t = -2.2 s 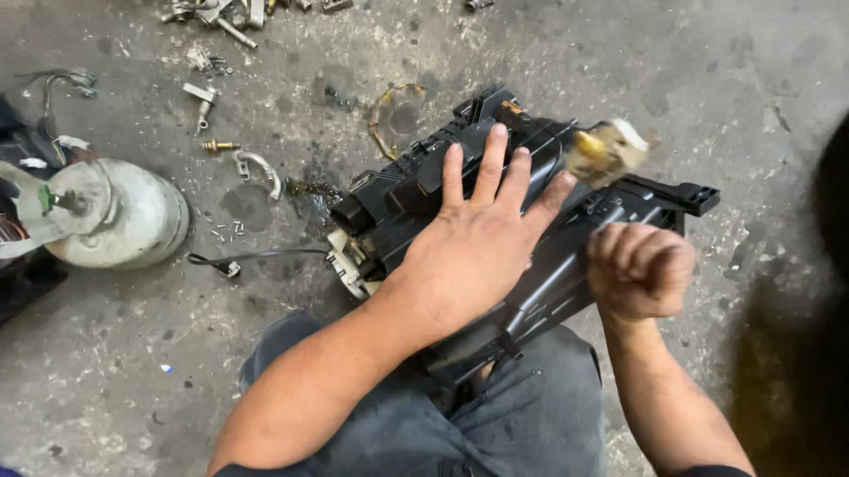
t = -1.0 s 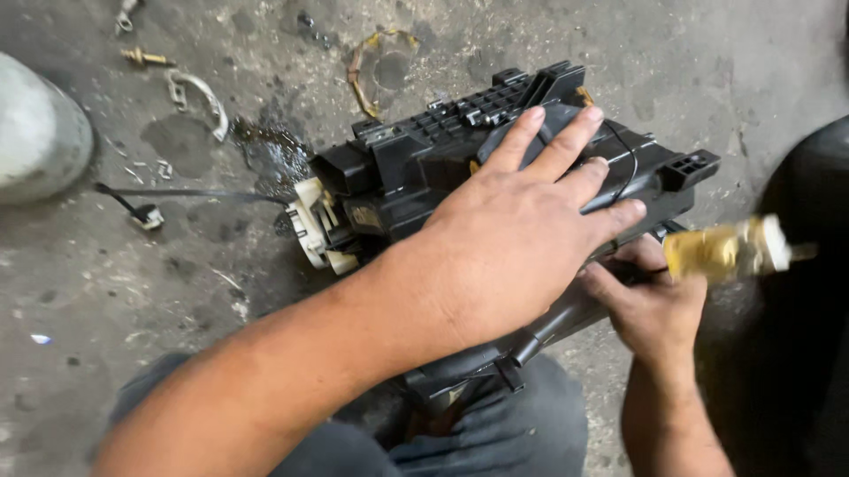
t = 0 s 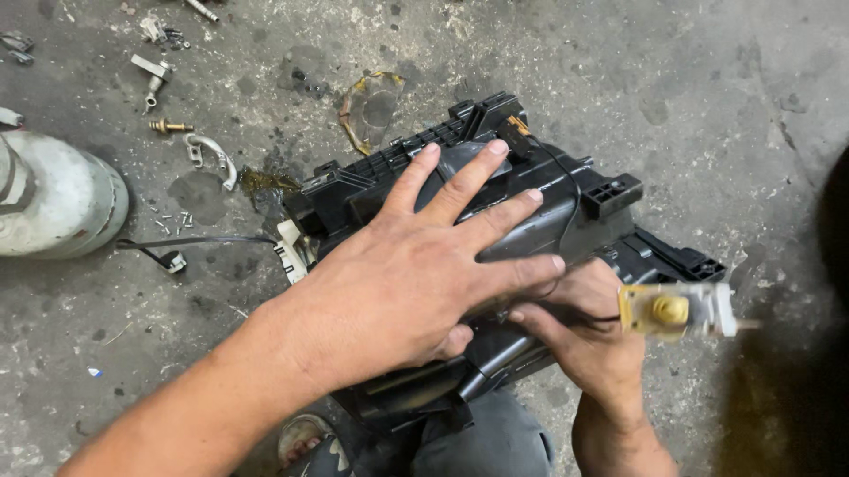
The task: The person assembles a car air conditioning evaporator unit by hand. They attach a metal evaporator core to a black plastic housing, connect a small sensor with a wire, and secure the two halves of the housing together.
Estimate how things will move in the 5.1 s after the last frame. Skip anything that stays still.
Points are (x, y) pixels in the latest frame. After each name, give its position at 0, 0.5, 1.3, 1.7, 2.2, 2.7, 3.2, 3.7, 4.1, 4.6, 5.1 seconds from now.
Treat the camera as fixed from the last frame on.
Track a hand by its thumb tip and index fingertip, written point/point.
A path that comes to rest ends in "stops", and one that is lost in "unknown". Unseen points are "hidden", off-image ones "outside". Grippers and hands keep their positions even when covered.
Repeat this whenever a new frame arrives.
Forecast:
metal thermostat sensor with wire: (677, 310) (726, 307) (704, 439) (670, 458) (685, 411) (707, 440) (690, 453) (686, 444) (706, 408) (670, 368) (654, 345)
left hand: (461, 343)/(552, 259) (454, 343)/(552, 244) (455, 340)/(551, 244) (452, 340)/(546, 244) (505, 428)/(479, 353) (481, 427)/(472, 340) (464, 428)/(464, 347) (463, 430)/(465, 353) (463, 424)/(466, 347) (455, 415)/(456, 339) (455, 415)/(457, 347)
right hand: (517, 315)/(536, 297) (557, 308)/(571, 303) (549, 339)/(567, 340) (547, 356)/(560, 362) (557, 337)/(577, 346) (559, 346)/(583, 351) (557, 359)/(579, 362) (587, 369)/(586, 357) (573, 321)/(604, 336) (528, 305)/(531, 299) (523, 303)/(521, 296)

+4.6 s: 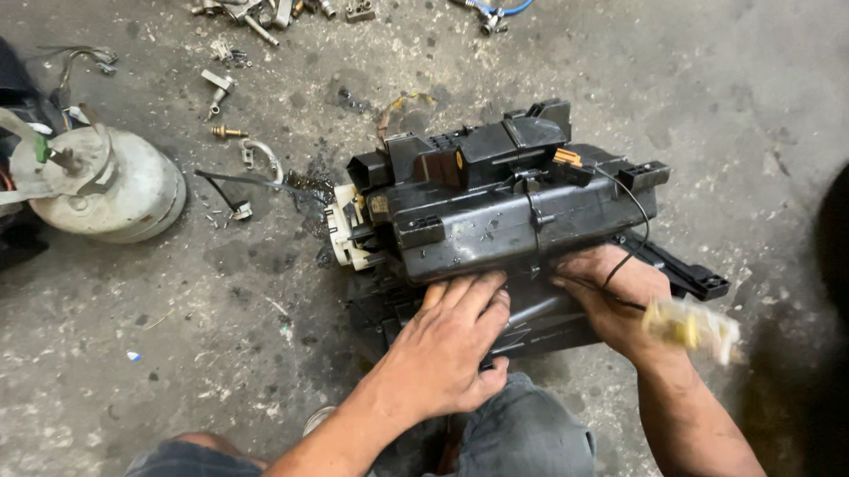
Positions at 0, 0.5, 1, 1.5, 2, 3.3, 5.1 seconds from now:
black plastic evaporator housing: (515, 236) (513, 235) (511, 232) (507, 222) (506, 225) (504, 196) (473, 150)
metal thermostat sensor with wire: (690, 327) (675, 306) (667, 347) (644, 339) (661, 352) (542, 166) hidden
left hand: (500, 368)/(502, 300) (500, 368)/(503, 307) (499, 357)/(503, 298) (515, 330)/(498, 267) (517, 330)/(503, 271) (529, 233)/(480, 190) (317, 197)/(300, 180)
right hand: (561, 280)/(565, 273) (556, 279)/(556, 269) (570, 273)/(554, 253) (570, 253)/(544, 237) (555, 245)/(569, 238) (602, 164)/(599, 179) unknown

